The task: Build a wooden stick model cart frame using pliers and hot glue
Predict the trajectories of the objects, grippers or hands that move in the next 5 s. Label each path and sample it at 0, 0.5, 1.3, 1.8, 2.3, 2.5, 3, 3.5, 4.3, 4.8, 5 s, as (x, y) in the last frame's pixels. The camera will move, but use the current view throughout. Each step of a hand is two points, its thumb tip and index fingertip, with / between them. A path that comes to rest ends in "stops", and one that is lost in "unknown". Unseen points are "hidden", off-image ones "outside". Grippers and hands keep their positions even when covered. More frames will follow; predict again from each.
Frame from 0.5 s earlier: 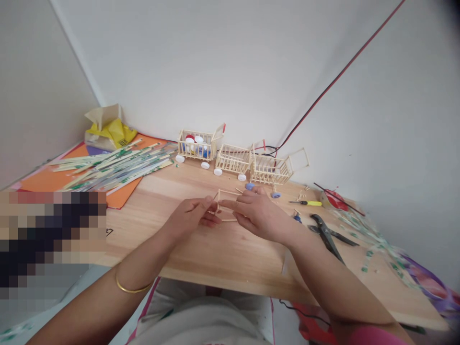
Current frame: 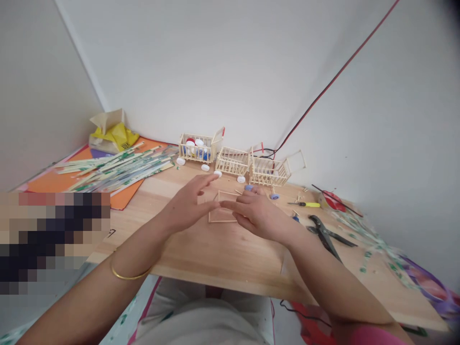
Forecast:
wooden stick box frame: (226, 208) (228, 208) (235, 204) (235, 202) (233, 202) (233, 202) (233, 202) (233, 202) (232, 204) (232, 205) (227, 206)
left hand: (220, 202)/(220, 177) (227, 210)/(228, 187) (226, 206)/(224, 188) (225, 205)/(223, 187) (224, 206)/(221, 187) (223, 206)/(221, 187) (224, 205)/(221, 187) (224, 204)/(222, 187) (220, 209)/(219, 181) (223, 210)/(219, 182) (216, 193)/(216, 180)
right hand: (237, 212)/(221, 208) (240, 213)/(226, 208) (263, 201)/(259, 195) (251, 196)/(248, 195) (250, 197)/(247, 197) (250, 197)/(247, 197) (251, 198)/(247, 198) (254, 190)/(249, 195) (251, 190)/(249, 195) (256, 189)/(255, 186) (236, 210)/(235, 196)

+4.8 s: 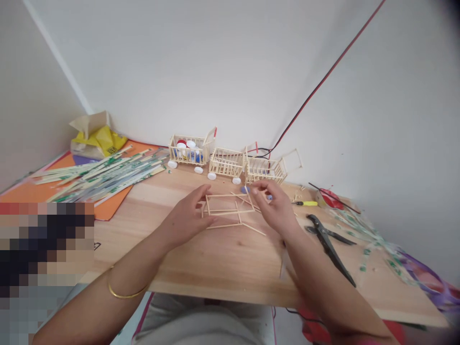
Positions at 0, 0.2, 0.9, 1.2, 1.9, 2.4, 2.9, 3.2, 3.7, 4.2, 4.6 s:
left hand: (216, 217)/(212, 186) (208, 200)/(208, 185) (208, 195)/(214, 200) (209, 195)/(214, 201) (209, 195)/(213, 200) (209, 194)/(211, 199) stops
right hand: (251, 193)/(249, 189) (230, 217)/(228, 202) (217, 219)/(216, 208) (217, 220)/(216, 208) (217, 219)/(216, 208) (216, 218)/(215, 207) (216, 219)/(216, 207) (217, 218)/(216, 207) (217, 218)/(211, 202) stops

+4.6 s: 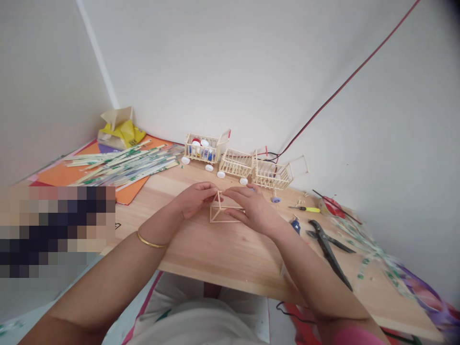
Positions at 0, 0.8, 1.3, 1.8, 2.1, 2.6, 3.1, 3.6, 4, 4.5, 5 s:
wooden stick box frame: (228, 207) (228, 208) (233, 206) (233, 206) (233, 206) (233, 206) (235, 205) (241, 202) stops
left hand: (221, 190)/(219, 194) (203, 178)/(201, 185) (205, 175)/(205, 177) (207, 173)/(198, 186) (209, 170)/(197, 190) (211, 182)/(203, 184) (209, 201)/(211, 201) (207, 182)/(207, 186) (206, 176)/(202, 186) (215, 188)/(211, 185) (213, 184)/(214, 182)
right hand: (227, 211)/(222, 195) (228, 213)/(224, 196) (252, 205)/(252, 183) (283, 199)/(282, 191) (288, 199)/(287, 191) (287, 198)/(287, 191) (285, 198)/(284, 191) (283, 198)/(279, 192) stops

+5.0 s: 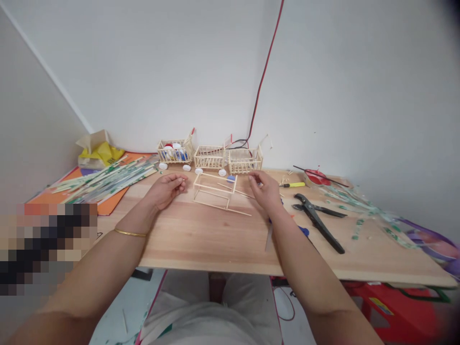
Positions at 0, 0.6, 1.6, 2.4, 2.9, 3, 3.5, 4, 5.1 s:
left hand: (185, 181)/(186, 179) (182, 177)/(179, 175) (180, 180)/(181, 180) (183, 180)/(184, 178) (225, 211)/(228, 207) (223, 210)/(227, 207) (221, 211)/(220, 214) (223, 213)/(222, 214) (228, 203)/(228, 207)
right hand: (251, 179)/(248, 176) (245, 190)/(245, 189) (254, 185)/(250, 187) (251, 216)/(249, 216) (253, 215)/(251, 216) (252, 215)/(250, 216) (247, 207)/(241, 204) (237, 204)/(237, 201) (233, 199)/(230, 194)

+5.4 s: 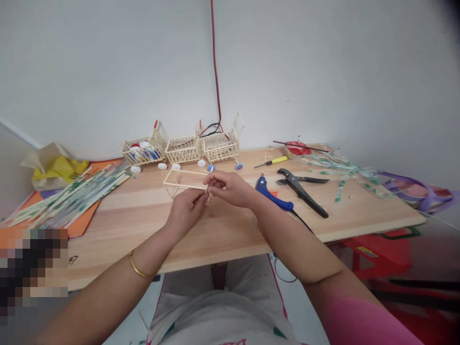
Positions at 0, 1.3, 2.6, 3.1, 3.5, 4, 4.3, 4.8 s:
blue hot glue gun: (266, 192) (266, 192) hidden (236, 180) (239, 188) stops
right hand: (211, 190)/(206, 186) (220, 175)/(215, 171) unknown

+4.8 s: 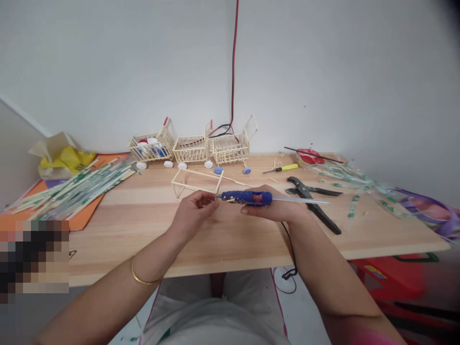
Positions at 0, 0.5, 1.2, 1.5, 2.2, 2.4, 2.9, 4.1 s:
blue hot glue gun: (247, 197) (251, 197) (248, 197) (258, 182) (256, 177) stops
right hand: (243, 212)/(242, 208) (245, 212)/(245, 207) (244, 210)/(247, 207) (255, 196)/(261, 187) (223, 186)/(214, 187) (218, 187)/(216, 191) (217, 187)/(216, 192) (231, 179)/(221, 177)

